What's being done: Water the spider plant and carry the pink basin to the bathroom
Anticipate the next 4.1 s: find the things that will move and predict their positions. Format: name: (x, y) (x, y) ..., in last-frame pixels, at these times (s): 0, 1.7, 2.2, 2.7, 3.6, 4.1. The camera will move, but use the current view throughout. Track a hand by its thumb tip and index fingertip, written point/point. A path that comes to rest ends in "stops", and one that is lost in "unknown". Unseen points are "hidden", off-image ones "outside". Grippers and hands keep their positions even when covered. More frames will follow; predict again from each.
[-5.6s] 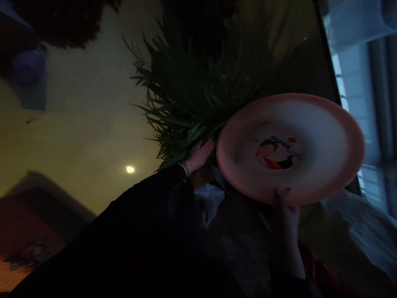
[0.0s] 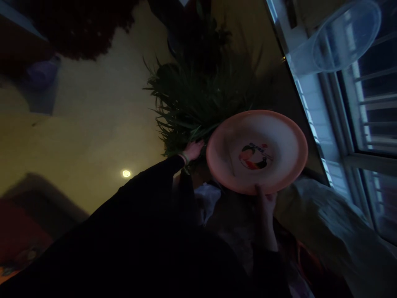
pink plastic basin: (257, 152) hidden (253, 170) (256, 189) (258, 185) (246, 180)
left hand: (198, 151)/(204, 143) (200, 154)/(206, 146) (204, 161)/(210, 153) (208, 155)/(214, 153) (213, 155)/(225, 151) (208, 131)/(214, 135)

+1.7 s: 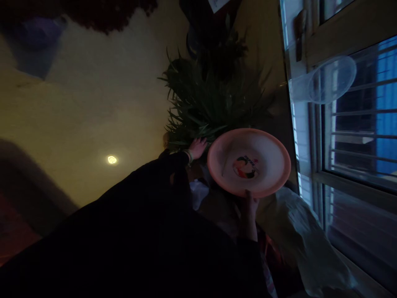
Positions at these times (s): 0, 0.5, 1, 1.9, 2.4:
pink plastic basin: hidden (245, 171) (244, 188) (247, 185) (237, 180)
left hand: (202, 150)/(207, 144) (204, 156)/(210, 151) (208, 152)/(213, 151) (212, 152)/(223, 152) (211, 131)/(216, 135)

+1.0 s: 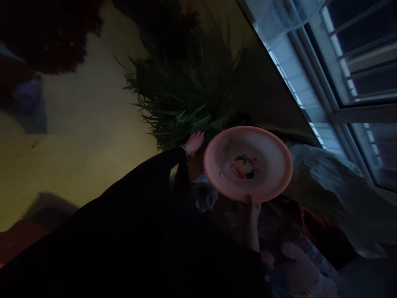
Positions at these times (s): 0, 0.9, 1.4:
pink plastic basin: (248, 164) (250, 159) (238, 158)
left hand: (198, 141)/(204, 138) (203, 140)/(214, 134) (194, 118)/(201, 121)
right hand: (247, 193)/(253, 190) (249, 189)/(256, 185) (238, 185)/(244, 182)

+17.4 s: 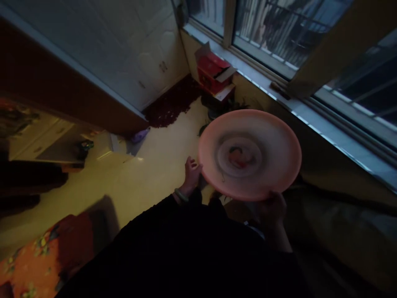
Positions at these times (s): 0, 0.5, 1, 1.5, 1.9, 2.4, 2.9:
pink plastic basin: (248, 155) (160, 146) (92, 169) (52, 183) (19, 201) (0, 198) outside
left hand: (203, 165)/(194, 156) (146, 180)/(142, 179) (87, 198)/(90, 200) (50, 204)/(58, 210) (25, 216)/(34, 221) (3, 212)/(12, 216) unknown

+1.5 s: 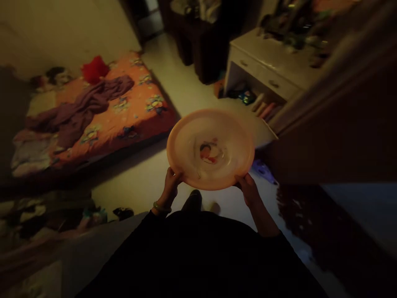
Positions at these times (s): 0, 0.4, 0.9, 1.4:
pink plastic basin: (211, 150) (190, 104) (195, 63) (171, 48)
left hand: (184, 171)/(177, 168) (173, 125)/(168, 127) (180, 77)/(176, 83) unknown
right hand: (233, 174)/(235, 174) (211, 116)/(217, 122) (211, 69)/(215, 75) (184, 44)/(189, 50)

